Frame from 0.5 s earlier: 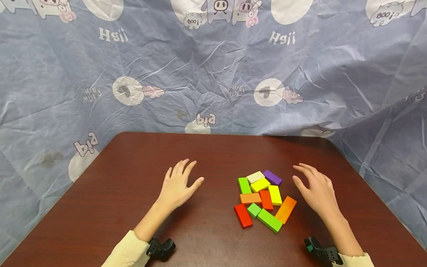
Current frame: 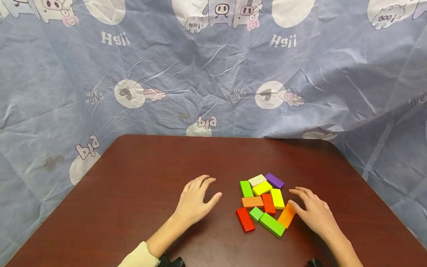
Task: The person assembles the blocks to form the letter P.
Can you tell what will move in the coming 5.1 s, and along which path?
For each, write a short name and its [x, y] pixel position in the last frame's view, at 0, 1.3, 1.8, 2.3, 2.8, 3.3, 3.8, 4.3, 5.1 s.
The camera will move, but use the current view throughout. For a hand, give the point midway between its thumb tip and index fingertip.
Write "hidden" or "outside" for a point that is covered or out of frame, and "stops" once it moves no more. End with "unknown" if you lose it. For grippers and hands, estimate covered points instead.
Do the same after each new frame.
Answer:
red block: [246, 220] [241, 222] [235, 218] [224, 203] [219, 200] stops
long orange block: [288, 214] [288, 211] [289, 212] [289, 213] [289, 213] [293, 212] [286, 208] [261, 220] [226, 234]
left hand: [223, 187] [252, 226] [245, 221] [235, 205] [229, 202] [228, 201] [229, 200] [226, 195] [225, 193]
right hand: [293, 196] [289, 203] [289, 208] [290, 211] [291, 213] [295, 211] [286, 207] [260, 218] [225, 235]

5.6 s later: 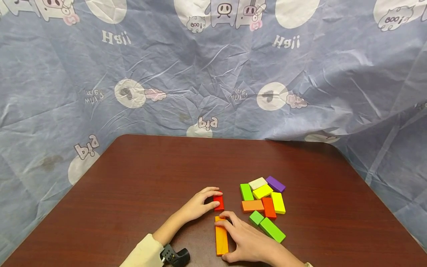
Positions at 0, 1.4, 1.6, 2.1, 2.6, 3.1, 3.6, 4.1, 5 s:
long orange block: [222, 236] [220, 222] stops
lime green block: [246, 192] [246, 192] [246, 192] [246, 192] [245, 191] [242, 192] [234, 188] [231, 180] [218, 177]
left hand: [226, 199] [226, 198] [225, 201] [226, 207] [226, 213] stops
right hand: [222, 241] [221, 227] [221, 226] [231, 213] [248, 200] [245, 201] [237, 195] [234, 187] [222, 183]

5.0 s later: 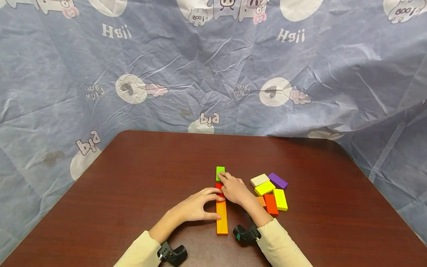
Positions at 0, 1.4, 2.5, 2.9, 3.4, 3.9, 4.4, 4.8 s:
red block: [220, 191] [226, 192] [230, 193] stops
long orange block: [222, 218] [228, 219] [232, 219] stops
lime green block: [220, 174] [225, 176] [229, 176] stops
cream block: [260, 179] [260, 179] [260, 179] [260, 179] [256, 181] [248, 177] [243, 175] [243, 169]
left hand: [228, 210] [233, 209] [238, 209] [238, 205] [239, 210] unknown
right hand: [224, 180] [229, 183] [234, 183] [246, 177] [260, 185] [250, 182] [246, 179] [246, 172]

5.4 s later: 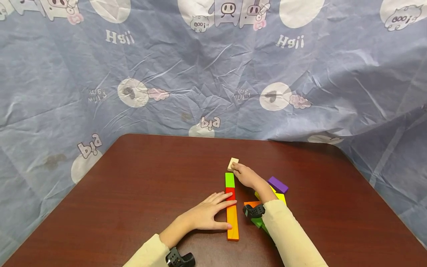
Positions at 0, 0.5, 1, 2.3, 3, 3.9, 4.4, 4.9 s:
purple block: [278, 185] [278, 185] [278, 185] [276, 182] [263, 176] [249, 169] [244, 160] [240, 157]
right hand: [237, 169] [234, 173] [235, 175] [269, 186] [261, 185] [249, 177] [247, 168] [243, 164]

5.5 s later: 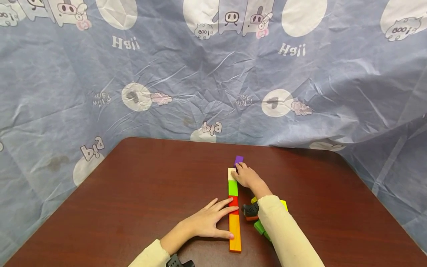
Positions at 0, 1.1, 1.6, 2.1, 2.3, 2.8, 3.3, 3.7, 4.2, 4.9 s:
yellow block: [255, 200] [255, 200] [255, 200] [255, 200] [255, 200] [255, 200] [262, 200] [259, 199] [255, 194] [252, 187]
right hand: [239, 168] [235, 170] [235, 172] [235, 170] [239, 171] [258, 189] [264, 200] [264, 199] [260, 195] [256, 188]

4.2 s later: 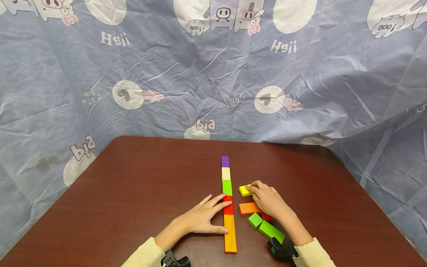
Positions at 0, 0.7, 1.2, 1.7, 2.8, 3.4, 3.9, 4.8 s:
yellow block: [248, 190] [244, 183] [240, 177] [241, 176] [241, 165] [238, 160] stops
right hand: [253, 191] [250, 184] [244, 180] [245, 184] [242, 172] [240, 166] [238, 166] [239, 162]

